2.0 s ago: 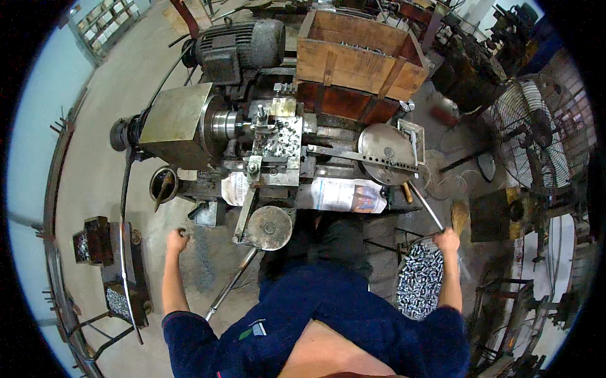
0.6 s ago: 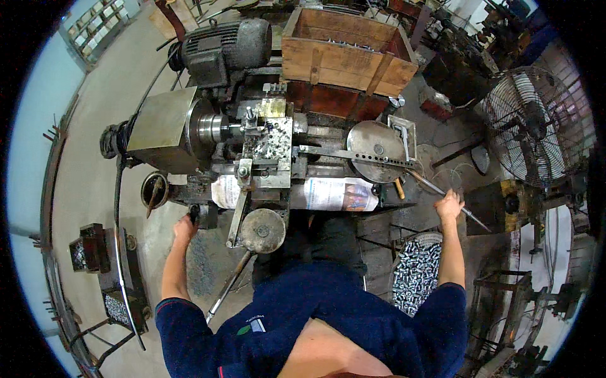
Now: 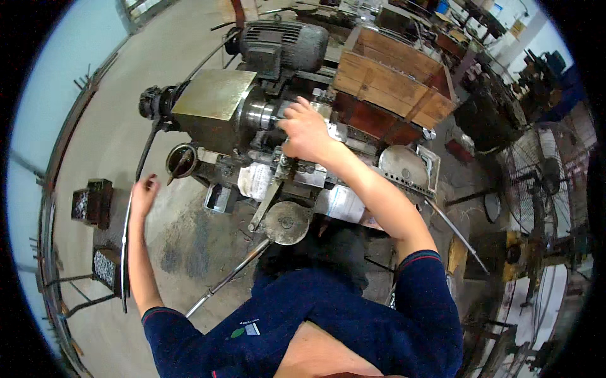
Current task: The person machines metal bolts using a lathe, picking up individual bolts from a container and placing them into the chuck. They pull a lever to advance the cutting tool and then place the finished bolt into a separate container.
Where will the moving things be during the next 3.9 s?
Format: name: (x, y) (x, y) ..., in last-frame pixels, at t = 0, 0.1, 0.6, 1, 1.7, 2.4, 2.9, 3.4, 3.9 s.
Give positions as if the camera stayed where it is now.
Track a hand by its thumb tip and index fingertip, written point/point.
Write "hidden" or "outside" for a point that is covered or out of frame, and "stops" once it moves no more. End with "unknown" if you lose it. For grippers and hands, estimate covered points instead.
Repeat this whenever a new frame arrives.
long bent steel clamping lever: (129, 210) (129, 210) (140, 209) (147, 212) (152, 183) (178, 202) (153, 182) (149, 227) (149, 227)
small silver bolt: (279, 118) (271, 116) (267, 118) (272, 118) hidden hidden hidden hidden hidden
small silver bolt: hidden hidden hidden hidden hidden hidden (419, 274) (351, 199) (306, 197)
left hand: (153, 187)/(151, 181) (118, 192)/(114, 191) (147, 213)/(139, 219) (154, 217)/(144, 217) (157, 193)/(154, 199) (180, 215)/(178, 214) (160, 185)/(159, 189) (305, 188)/(296, 178) (306, 200)/(297, 208)
right hand: (290, 143)/(288, 128) (273, 135)/(273, 129) (270, 140)/(270, 134) (273, 140)/(274, 134) (379, 112)/(383, 90) (425, 273)/(425, 277) (422, 274)/(425, 277) (356, 234)/(352, 208) (319, 224)/(307, 208)

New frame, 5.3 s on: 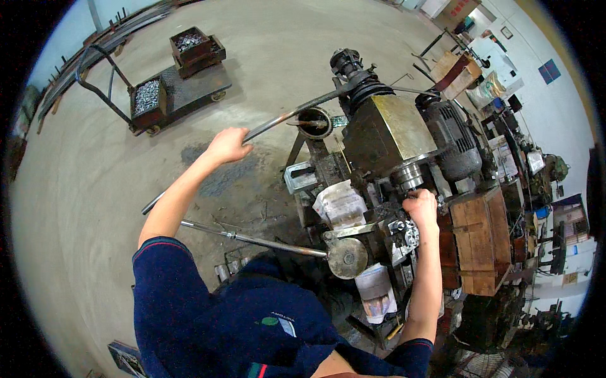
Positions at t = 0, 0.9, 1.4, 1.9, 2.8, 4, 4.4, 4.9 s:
long bent steel clamping lever: (242, 139) (229, 92) (223, 122) (218, 125) (223, 125) (226, 123) (228, 121) (235, 100)
small silver bolt: (414, 193) (421, 195) hidden hidden hidden hidden hidden (399, 184)
left hand: (250, 148)/(243, 140) (225, 93)/(225, 91) (233, 123)/(232, 121) (238, 127)/(237, 123) (240, 126)/(239, 123) (240, 125)/(239, 121) (240, 123)/(240, 119) (226, 107)/(222, 102)
right hand: (411, 202)/(413, 194) (415, 199)/(416, 195) (415, 192)/(418, 190) (414, 192)/(419, 188) (414, 192)/(416, 188) (415, 190)/(418, 186) (413, 198)/(418, 194) (425, 334)/(438, 326)

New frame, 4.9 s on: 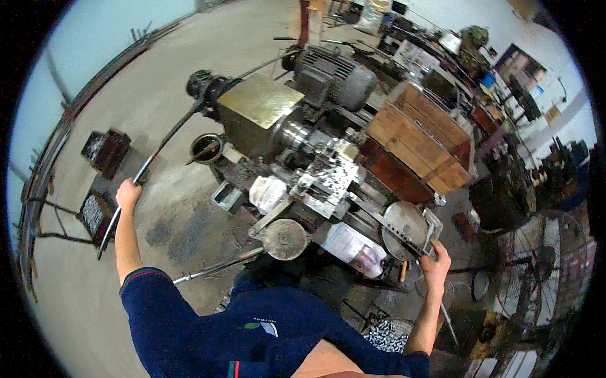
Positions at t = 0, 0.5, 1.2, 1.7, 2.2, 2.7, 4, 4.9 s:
long bent steel clamping lever: (139, 176) (144, 172) (144, 172) (144, 172) (144, 172) (144, 172) (163, 183) (163, 157)
steel feed lever on perforated disc: (443, 307) (436, 300) (399, 313) (380, 312) (440, 303) (450, 309) stops
short black switch handle: hidden (196, 188) (215, 189) (214, 189) (225, 191) hidden hidden hidden
small silver bolt: (310, 146) (310, 146) (310, 146) (310, 146) (310, 146) hidden (421, 129) hidden
left hand: (137, 186)/(133, 183) (201, 194)/(198, 187) (196, 208)/(194, 201) (213, 194)/(212, 185) (229, 199)/(221, 196) (207, 181)/(204, 175) (170, 191)/(168, 193) (164, 176)/(164, 182)
right hand: (425, 257)/(433, 241) (428, 296)/(434, 294) (392, 329)/(397, 330) (363, 328)/(366, 329) (435, 301)/(444, 299) (367, 198)/(367, 177) (421, 144)/(425, 136) (396, 341)/(395, 343)

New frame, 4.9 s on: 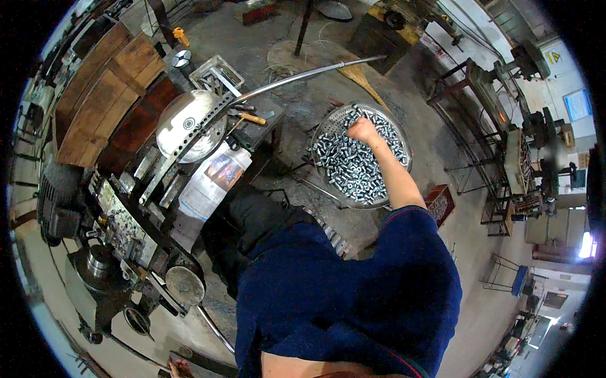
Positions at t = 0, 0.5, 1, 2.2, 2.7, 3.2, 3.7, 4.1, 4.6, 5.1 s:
long bent steel clamping lever: (156, 362) (187, 368) (207, 371) (198, 365) (198, 367) (197, 366) (200, 365) (198, 366) (200, 365) (206, 368)
small silver bolt: (349, 130) (286, 146) (176, 184) (136, 308) (137, 310) (78, 265) (57, 205) (68, 231) (71, 232) hidden
left hand: (169, 363)/(175, 362) (192, 366)/(193, 372) (222, 375)/outside (220, 372)/(220, 372) (223, 375)/(223, 373) (223, 374)/(224, 372) (223, 373)/(225, 371) (223, 374)/(223, 372) (223, 374)/(224, 371) (222, 374)/(222, 376)
right hand: (349, 132)/(352, 133) (326, 122)/(330, 118) (187, 183)/(176, 188) (138, 295)/(139, 305) (141, 302)/(143, 307) (82, 246)/(85, 265) (59, 201)/(60, 203) (69, 223)/(69, 231) (72, 231)/(74, 228) (67, 214)/(62, 201)

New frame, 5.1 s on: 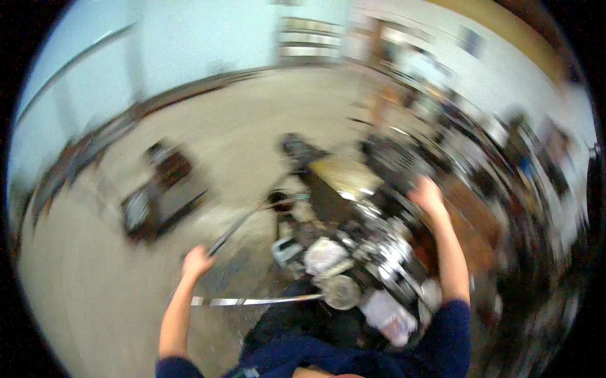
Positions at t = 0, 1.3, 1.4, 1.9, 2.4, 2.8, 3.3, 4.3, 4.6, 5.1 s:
long bent steel clamping lever: (220, 243) (222, 246) (222, 247) (221, 248) (220, 250) (223, 247) (221, 250) (249, 245) stops
small silver bolt: hidden hidden hidden hidden hidden hidden hidden (366, 277) (404, 288) (381, 225)
left hand: (213, 259)/(207, 255) (217, 261)/(217, 257) (218, 261)/(218, 259) (218, 260)/(218, 257) (217, 263)/(216, 260) (217, 259)/(217, 257) (218, 262)/(217, 258) (369, 283)/(359, 286) (408, 291)/(396, 294) (286, 214)/(291, 207)
right hand: (411, 192)/(418, 187) (463, 143)/(470, 142) (465, 144)/(472, 144) (467, 151)/(476, 151) (469, 156)/(477, 155) (473, 160)/(480, 159) (474, 155)/(479, 153) (375, 301)/(372, 291) (406, 312)/(405, 299) (380, 245)/(382, 237)

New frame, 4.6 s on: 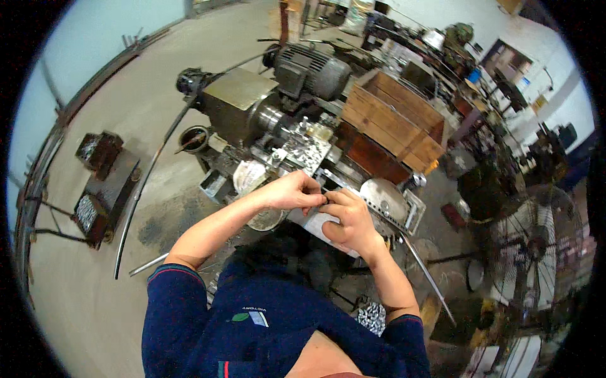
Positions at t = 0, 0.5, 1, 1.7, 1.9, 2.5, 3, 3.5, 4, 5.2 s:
long bent steel clamping lever: (147, 177) (147, 177) (147, 177) (134, 150) (139, 157) (139, 157) (139, 157) (139, 157) (139, 157) (144, 172)
steel feed lever on perforated disc: (429, 279) (429, 279) (429, 279) (429, 279) (429, 279) (431, 283) (366, 290) (413, 287) (431, 264) (429, 265)
lathe tool carriage with round-hubbed handle: (303, 151) (303, 151) (303, 151) (303, 151) (303, 151) (309, 168) (300, 161) (301, 168) (302, 164) (307, 163)
small silver bolt: (325, 199) (292, 135) (293, 129) (294, 130) (287, 130) (287, 130) (287, 130) (287, 130) (287, 130) (283, 126)
left hand: (324, 201)/(312, 207) (184, 148)/(189, 140) (147, 177)/(144, 167) (123, 163)/(124, 161) (155, 164)/(154, 154) (200, 183)/(200, 176) (191, 205)/(191, 202) (212, 185)/(209, 179) (208, 190)/(202, 184) (146, 183)/(139, 182)
right hand: (328, 226)/(323, 210) (289, 156)/(291, 147) (287, 143)/(291, 137) (287, 143)/(291, 137) (308, 157)/(306, 139) (427, 289)/(434, 286) (347, 311)/(353, 309) (414, 302)/(423, 303) (416, 237)/(423, 225) (282, 143)/(284, 138)

